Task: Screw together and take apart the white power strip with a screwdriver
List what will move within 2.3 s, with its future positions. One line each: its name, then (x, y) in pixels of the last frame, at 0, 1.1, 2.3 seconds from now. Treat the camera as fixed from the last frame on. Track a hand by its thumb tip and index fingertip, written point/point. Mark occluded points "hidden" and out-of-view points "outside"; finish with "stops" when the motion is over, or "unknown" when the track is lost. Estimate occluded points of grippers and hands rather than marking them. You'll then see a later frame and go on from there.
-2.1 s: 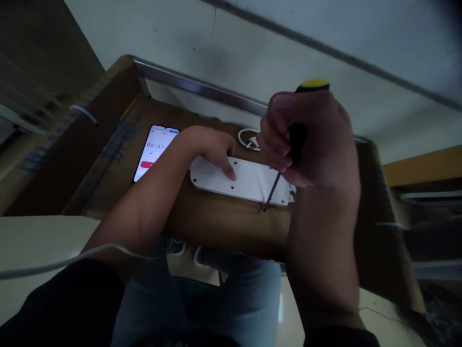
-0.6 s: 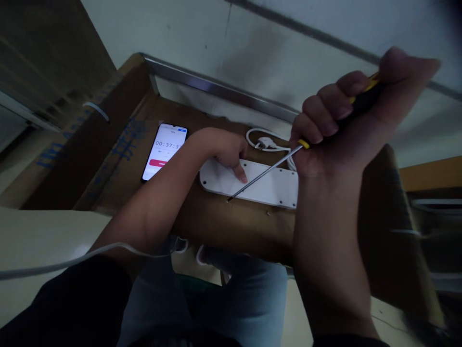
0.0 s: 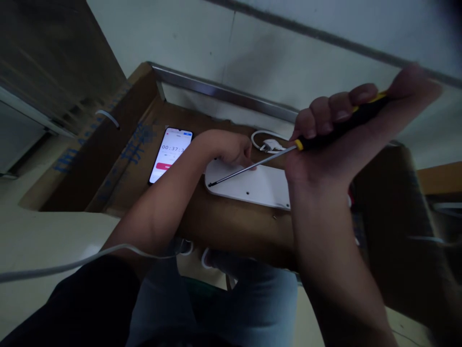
right hand: (420, 58)/(360, 104) (385, 75)/(340, 109) (422, 92)/(351, 102)

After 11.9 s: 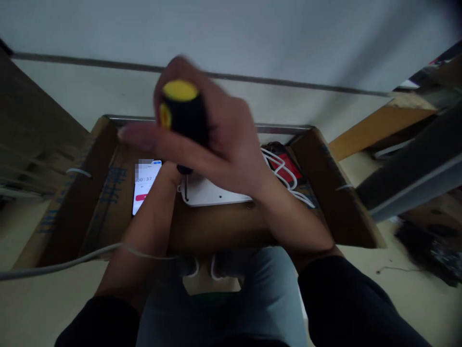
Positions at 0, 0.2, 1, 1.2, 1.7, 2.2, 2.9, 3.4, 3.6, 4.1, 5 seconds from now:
black and yellow screwdriver: (185, 123) (219, 132) (290, 151) (295, 150) (266, 142) (248, 144) (248, 145) (246, 146) (243, 142) (167, 117) (181, 107)

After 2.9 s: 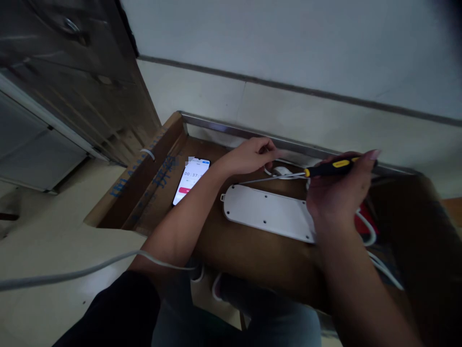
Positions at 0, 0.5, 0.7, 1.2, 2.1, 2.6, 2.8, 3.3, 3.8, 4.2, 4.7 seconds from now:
black and yellow screwdriver: (318, 171) (318, 172) (321, 167) (266, 122) (282, 114) (290, 124) (273, 133) (276, 127) (270, 129) (267, 121) (268, 125)
right hand: (381, 145)/(348, 160) (393, 147)/(351, 159) (392, 135)/(358, 150) (307, 60)/(268, 82) (269, 89)/(281, 88) (251, 108)/(273, 112) (317, 96)/(265, 85) (276, 128)/(263, 87) (273, 138)/(266, 85) (268, 116)/(271, 80) (272, 120)/(269, 71)

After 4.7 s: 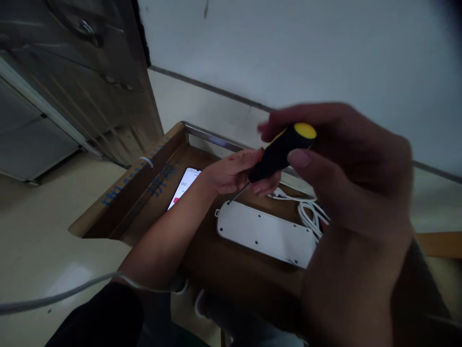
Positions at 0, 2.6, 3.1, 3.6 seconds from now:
left hand: (269, 153)/(267, 181) (264, 172)/(274, 168) (267, 169)/(271, 168) (265, 164)/(276, 172)

